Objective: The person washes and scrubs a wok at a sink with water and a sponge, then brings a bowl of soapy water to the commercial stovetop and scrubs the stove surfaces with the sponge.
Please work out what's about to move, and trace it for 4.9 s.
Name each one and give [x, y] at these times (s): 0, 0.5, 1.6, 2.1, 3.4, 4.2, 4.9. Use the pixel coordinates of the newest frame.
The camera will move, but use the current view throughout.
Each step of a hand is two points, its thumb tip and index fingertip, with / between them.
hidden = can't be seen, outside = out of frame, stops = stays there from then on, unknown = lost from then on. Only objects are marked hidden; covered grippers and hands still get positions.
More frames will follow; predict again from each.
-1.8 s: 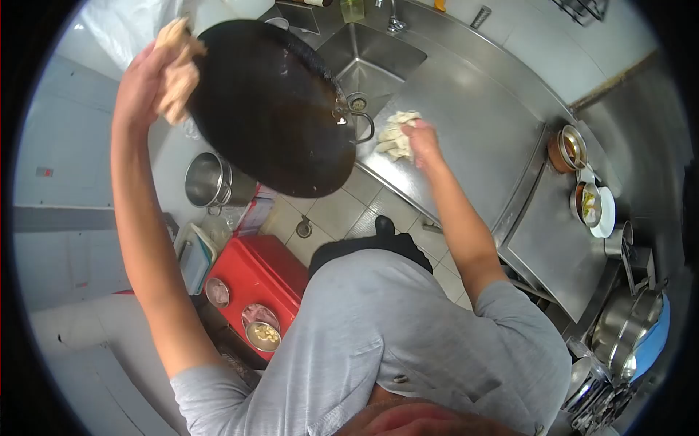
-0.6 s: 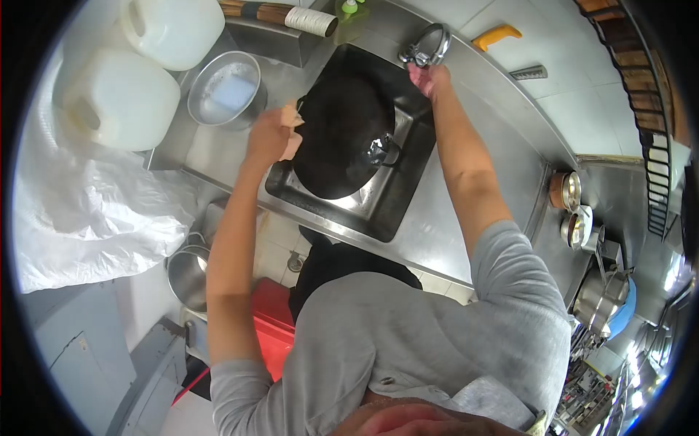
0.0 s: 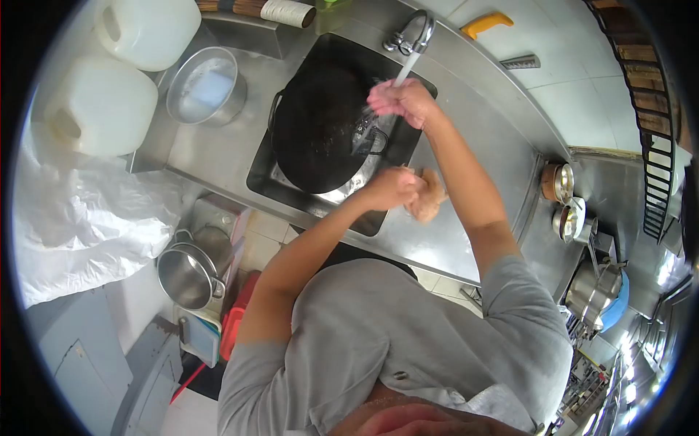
black wok: [321, 129] [321, 129] [321, 132] [327, 132] [305, 128] stops
blue and green sponge: [212, 88] [212, 88] [212, 88] [212, 88] [212, 88] [215, 74] [310, 118]
left hand: [411, 193]/[411, 177] [351, 84]/[360, 89] [272, 94]/[277, 103] [290, 88]/[293, 96] [368, 59]/[408, 76] [204, 90]/[201, 81] [303, 124]/[292, 114]
right hand: [385, 90]/[378, 90] [390, 44]/[380, 43] [353, 60]/[338, 67] [353, 56]/[338, 63] [349, 27]/[341, 34] [398, 46]/[403, 44] [300, 129]/[293, 105]

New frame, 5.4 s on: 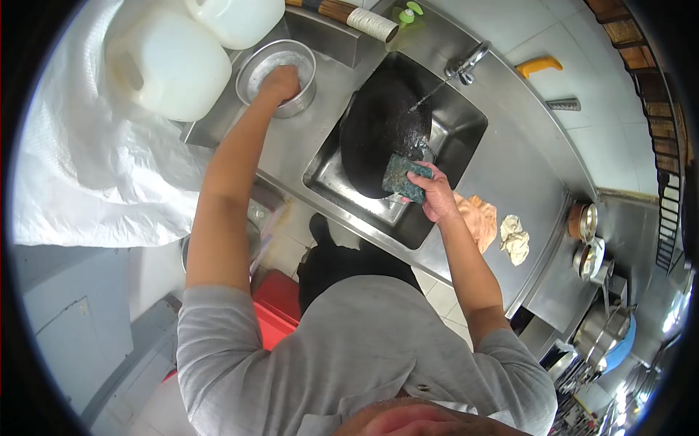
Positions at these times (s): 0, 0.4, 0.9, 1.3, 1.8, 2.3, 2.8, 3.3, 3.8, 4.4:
black wok: [383, 135] [383, 135] [379, 135] [383, 128] [379, 129] [381, 127] [380, 125] [384, 123] [378, 122] [384, 121]
blue and green sponge: [405, 178] [369, 154] [409, 171] [350, 167] [394, 83] [385, 102] [399, 92] [371, 97] [404, 120] [363, 108]
brown scouring pad: hidden [325, 93] [394, 173] hidden hidden hidden hidden hidden hidden hidden
left hand: [292, 80]/[292, 77] [315, 95]/[320, 89] [356, 104]/[343, 104] [360, 103]/[348, 107] [362, 102]/[349, 105] [365, 108]/[350, 111] [368, 104]/[355, 108] stops
right hand: [411, 173]/[411, 166] [393, 143]/[379, 136] [399, 179]/[406, 171] [355, 153]/[357, 159] [380, 89]/[387, 90] [381, 108]/[391, 102] [396, 95]/[403, 96] [369, 99]/[375, 96] [397, 121]/[408, 119] [360, 112]/[362, 113]

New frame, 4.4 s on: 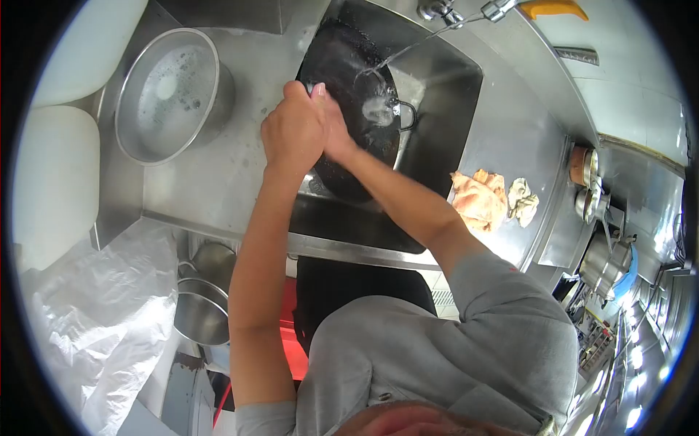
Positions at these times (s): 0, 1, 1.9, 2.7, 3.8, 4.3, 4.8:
black wok: [352, 109] [347, 110] [352, 124] [346, 124] [345, 123] [346, 119] [341, 115]
blue and green sponge: [311, 89] [336, 55] hidden [354, 145] [339, 76] [366, 37] [388, 69]
left hand: [319, 87]/[299, 102] [319, 90]/[300, 103] [316, 97]/[296, 107] [314, 101]/[296, 112] stops
right hand: [308, 98]/[311, 97] [344, 43]/[353, 45] [308, 124]/[312, 120] [359, 138]/[367, 128] [343, 88]/[344, 79] [355, 42]/[362, 36] [376, 76]/[387, 70]

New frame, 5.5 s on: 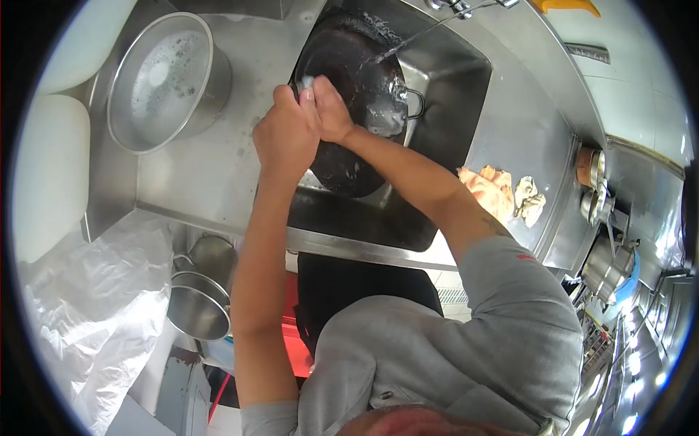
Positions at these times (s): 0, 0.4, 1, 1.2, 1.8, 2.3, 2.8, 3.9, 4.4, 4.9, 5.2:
black wok: [352, 102] [351, 106] [344, 108] [338, 111] [347, 109] [342, 109] [340, 108] [345, 122] [349, 259] [297, 311] [297, 275]
blue and green sponge: [308, 83] [320, 165] [327, 144] [335, 142] [357, 138] [332, 161] [360, 158] [346, 144] [159, 103] [299, 3] [421, 80]
brown scouring pad: hidden hidden hidden hidden hidden hidden hidden [327, 131] [315, 111] [279, 55] [394, 75]
left hand: [308, 94]/[290, 103] [308, 90]/[290, 104] [307, 92]/[289, 106] [309, 94]/[290, 107] [305, 93]/[287, 107] [308, 97]/[290, 110] [308, 102]/[289, 113] [306, 129]/[306, 139] [326, 199]/[327, 208] [203, 330]/[223, 318] [179, 331]/[202, 330]
right hand: [314, 85]/[314, 83] [308, 130]/[306, 129] [320, 152]/[325, 140] [365, 98]/[375, 92] [354, 142]/[361, 127] [338, 169]/[343, 162] [364, 162]/[370, 150] [337, 129]/[339, 124] [177, 101]/[167, 77] [314, 56]/[262, 7] [421, 98]/[421, 69]

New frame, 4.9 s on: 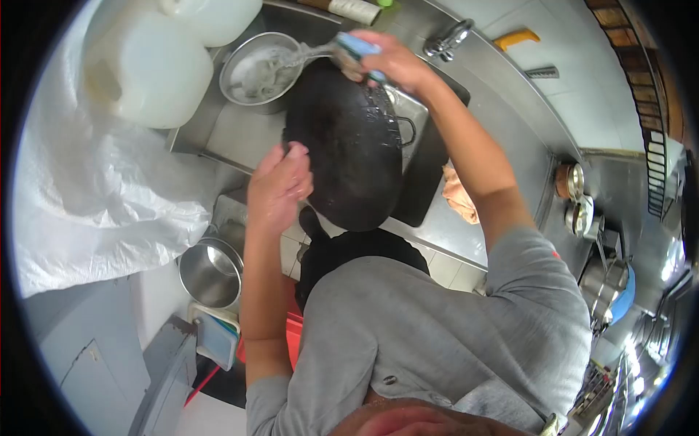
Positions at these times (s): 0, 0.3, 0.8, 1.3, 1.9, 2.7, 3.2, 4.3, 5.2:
black wok: [344, 144] [340, 141] [338, 141] [337, 146] [342, 145] [337, 138] [339, 138] [354, 142] [380, 122]
blue and green sponge: [358, 48] [414, 101] [409, 118] [383, 133] [349, 201] [370, 144] [317, 64] [303, 52] [262, 71]
brown scouring pad: [348, 65] [398, 97] hidden hidden hidden hidden hidden [295, 46] hidden
left hand: [296, 146]/[302, 153] [269, 159]/[281, 166] [269, 169]/[277, 172] [285, 166]/[293, 172] [286, 153]/[290, 164] [279, 157]/[282, 164] [278, 160]/[278, 168] [302, 150]/[300, 156] [366, 100]/[363, 105]
right hand: [362, 67]/[343, 46] [415, 112]/[415, 94] [407, 124]/[416, 120] [387, 143]/[389, 121] [353, 206]/[361, 197] [376, 146]/[380, 138] [319, 64]/[327, 66] [350, 49]/[339, 51] [450, 54]/[446, 52]

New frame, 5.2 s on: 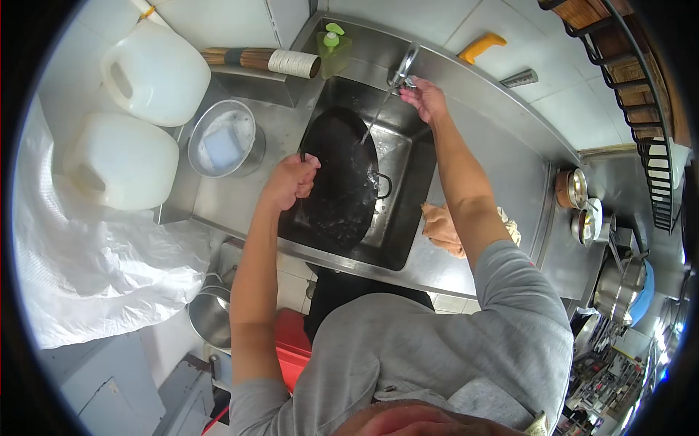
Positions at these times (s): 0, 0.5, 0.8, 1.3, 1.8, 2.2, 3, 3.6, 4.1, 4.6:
left hand: [315, 162]/[314, 167] [310, 142]/[304, 147] [304, 127]/[295, 118] [339, 124]/[354, 132] [334, 118]/[357, 123] [337, 112]/[361, 114] [326, 114]/[353, 116] [374, 82]/[390, 83] [362, 89]/[381, 99] [376, 123]/[413, 141]
right hand: [413, 82]/[410, 80] [403, 96]/[411, 86] [366, 89]/[349, 85] [394, 79]/[365, 84] [387, 82]/[358, 83] [380, 78]/[349, 78] [378, 91]/[347, 99] [410, 89]/[395, 75] [369, 96]/[367, 108] [348, 88]/[350, 94]

